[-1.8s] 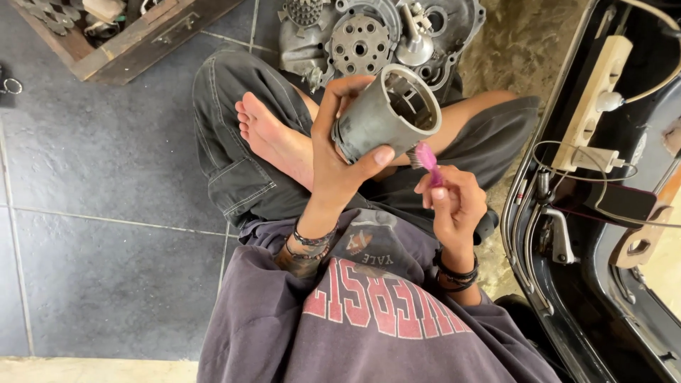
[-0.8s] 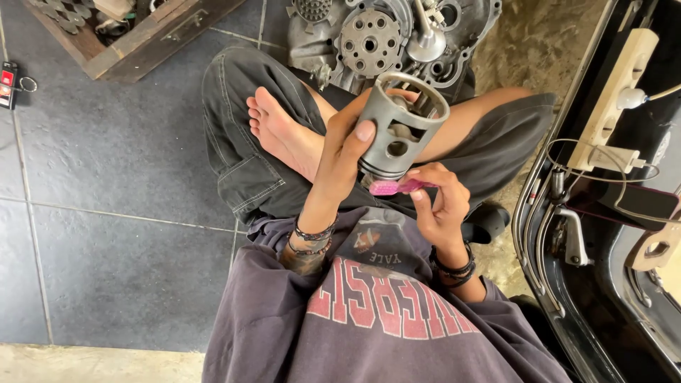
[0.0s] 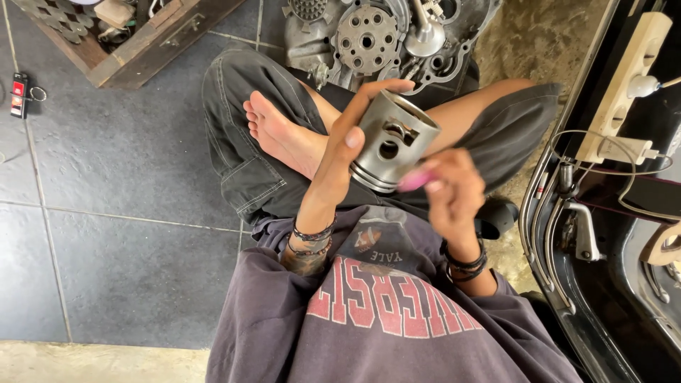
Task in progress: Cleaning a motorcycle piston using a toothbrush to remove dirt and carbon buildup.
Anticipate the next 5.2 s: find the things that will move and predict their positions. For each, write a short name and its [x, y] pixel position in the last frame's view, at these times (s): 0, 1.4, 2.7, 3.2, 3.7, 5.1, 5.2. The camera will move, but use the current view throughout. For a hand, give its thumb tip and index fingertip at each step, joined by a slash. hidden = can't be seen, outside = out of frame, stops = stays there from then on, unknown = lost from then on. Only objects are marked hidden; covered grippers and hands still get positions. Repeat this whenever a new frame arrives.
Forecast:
gray metal piston: [393, 141] [359, 128] [326, 131] [361, 129] [382, 127] [385, 157] [387, 157]
pink toothbrush: [434, 176] [389, 203] [537, 53] [528, 113] [437, 162] [443, 152] [443, 146]
left hand: [360, 133]/[406, 88] [347, 151]/[362, 92] [297, 141]/[282, 103] [349, 139]/[357, 85] [380, 144]/[379, 87] [379, 160]/[387, 135] [385, 162]/[393, 134]
right hand: [433, 177]/[429, 166] [388, 212]/[379, 200] [536, 46]/[535, 46] [528, 117]/[527, 78] [439, 163]/[421, 165] [437, 154]/[426, 148] [440, 154]/[427, 143]

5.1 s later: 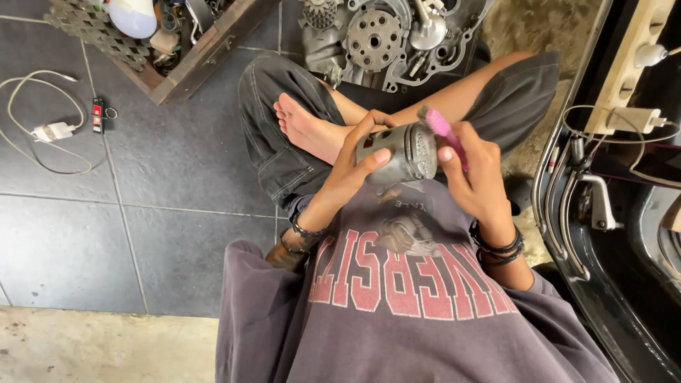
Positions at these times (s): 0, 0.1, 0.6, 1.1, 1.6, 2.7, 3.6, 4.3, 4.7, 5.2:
gray metal piston: [397, 153] [398, 153] [388, 153] [382, 158] [398, 163] [406, 169] [401, 170] [410, 173] stops
pink toothbrush: [455, 144] [455, 138] [441, 173] [448, 156] [444, 189] [486, 158] [466, 175] [457, 188] [490, 166] [493, 180]
left hand: [389, 157]/[399, 131] [394, 159]/[404, 130] [381, 166]/[402, 109] [365, 160]/[399, 115] [383, 166]/[413, 122] [405, 183]/[422, 128] [383, 164]/[408, 127] [405, 186]/[417, 134] [404, 188]/[411, 127] [418, 202]/[412, 136]
right hand: [447, 146]/[440, 141] [450, 146]/[440, 135] [450, 173]/[430, 172] [459, 152]/[437, 160] [423, 203]/[427, 199] [461, 174]/[464, 165] [438, 187]/[451, 186] [429, 210]/[445, 197] [456, 176]/[471, 167] [478, 188]/[478, 179]

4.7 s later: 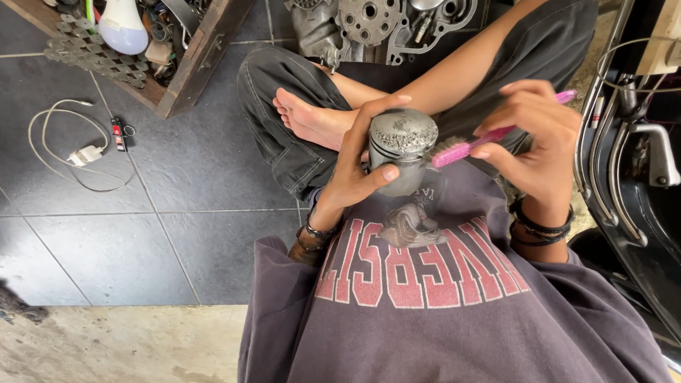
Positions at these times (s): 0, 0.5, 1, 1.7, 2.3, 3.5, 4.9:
gray metal piston: [402, 150] [405, 149] [404, 146] [405, 161] [416, 160] [425, 174] [423, 171]
pink toothbrush: [498, 132] [502, 147] [498, 131] [508, 110] [460, 161] [467, 169] [465, 162]
left hand: [399, 170]/[402, 101] [421, 181]/[402, 112] [419, 173]/[404, 116] [425, 193]/[406, 122] [429, 203]/[414, 111] [428, 209]/[397, 149] [421, 197]/[387, 139]
right hand: [460, 148]/[478, 135] [483, 159]/[487, 147] [464, 138]/[481, 135] [513, 103]/[493, 98] [425, 196]/[416, 124] [437, 212]/[422, 149] [436, 209]/[421, 151]

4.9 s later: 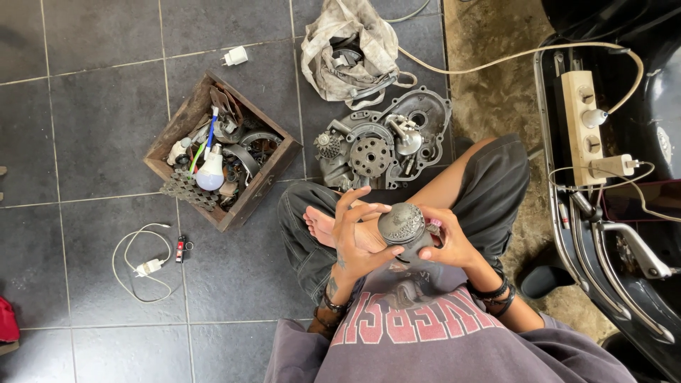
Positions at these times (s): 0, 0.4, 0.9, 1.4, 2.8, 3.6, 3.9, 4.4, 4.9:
gray metal piston: [405, 231] [408, 231] [409, 235] [405, 252] [417, 247] [410, 249] [412, 251] [400, 254] [407, 249]
pink toothbrush: [435, 226] [435, 225] [434, 225] [423, 233] [443, 239] [438, 244] [438, 244] [423, 247] [436, 245]
left hand: [405, 247]/[377, 207] [407, 247]/[381, 207] [408, 249]/[412, 216] [418, 261]/[423, 222] [447, 211]/[447, 180] [393, 218]/[402, 202] [409, 227]/[424, 212] [366, 234]/[361, 219] [345, 219]/[356, 204]
right hand: [419, 258]/[406, 223] [418, 260]/[404, 220] [419, 261]/[409, 227] [420, 261]/[404, 233] [439, 271]/[412, 230] [431, 276]/[408, 239] [430, 275]/[407, 237] [415, 277]/[393, 238] [424, 282]/[404, 236]

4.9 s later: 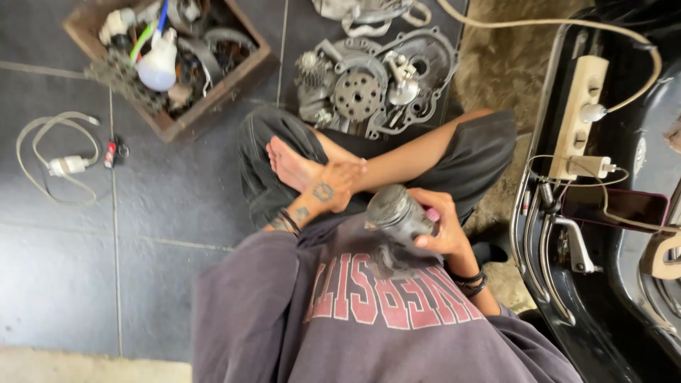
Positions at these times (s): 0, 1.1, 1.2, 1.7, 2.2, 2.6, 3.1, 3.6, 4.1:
gray metal piston: [400, 216] [440, 199] [443, 199] [429, 219] [421, 227] [425, 223] [482, 196] [350, 166] [359, 134]
pink toothbrush: [432, 216] [476, 199] [479, 200] [467, 223] [461, 233] [465, 227] [542, 210] [406, 158] [441, 70]
left hand: [327, 171]/[341, 157] [379, 210]/[367, 175] [390, 194]/[376, 162] [412, 177]/[409, 147] [403, 161]/[409, 133] [404, 184]/[408, 174] [397, 183]/[402, 169] [372, 216]/[334, 97] [336, 145]/[346, 80]
right hand: [415, 253]/[398, 201] [468, 220]/[447, 188] [468, 217]/[453, 201] [451, 239]/[433, 203] [439, 252]/[423, 205] [440, 243]/[426, 203] [501, 240]/[490, 160] [390, 187]/[348, 122] [443, 73]/[406, 57]

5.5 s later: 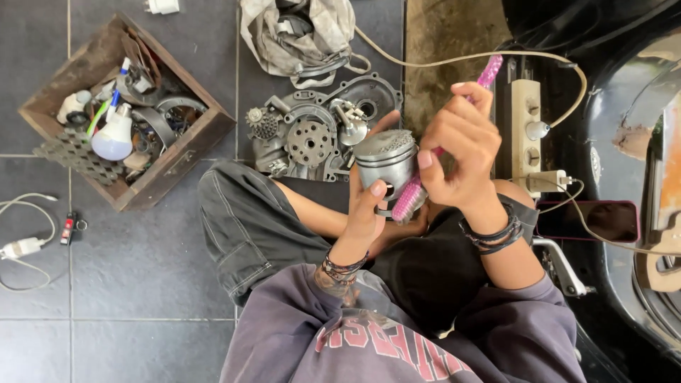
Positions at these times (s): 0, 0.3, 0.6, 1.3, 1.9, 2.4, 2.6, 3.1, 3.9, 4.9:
gray metal piston: [387, 170] [395, 180] [390, 187] [386, 173] [393, 204] [371, 186] [361, 176] [424, 154] [421, 167] [407, 161]
pink toothbrush: [447, 138] [465, 128] [491, 102] [435, 112] [506, 97] [450, 119] [407, 146] [485, 144] [474, 143] [436, 110]
left hand: [378, 182]/[386, 112] [381, 187]/[405, 121] [402, 228]/[396, 132] [418, 190]/[382, 134] [420, 238]/[388, 147] [335, 209]/[378, 147] [358, 210]/[348, 134] [379, 198]/[372, 149] [417, 211]/[385, 172] [413, 207]/[405, 197]
right hand: [415, 153]/[423, 157] [450, 139]/[445, 145] [485, 107]/[480, 113] [408, 137]/[419, 131] [501, 91]/[494, 105] [465, 134]/[421, 125] [399, 211]/[382, 140] [434, 197]/[422, 109] [458, 181]/[414, 124] [443, 152]/[386, 133]

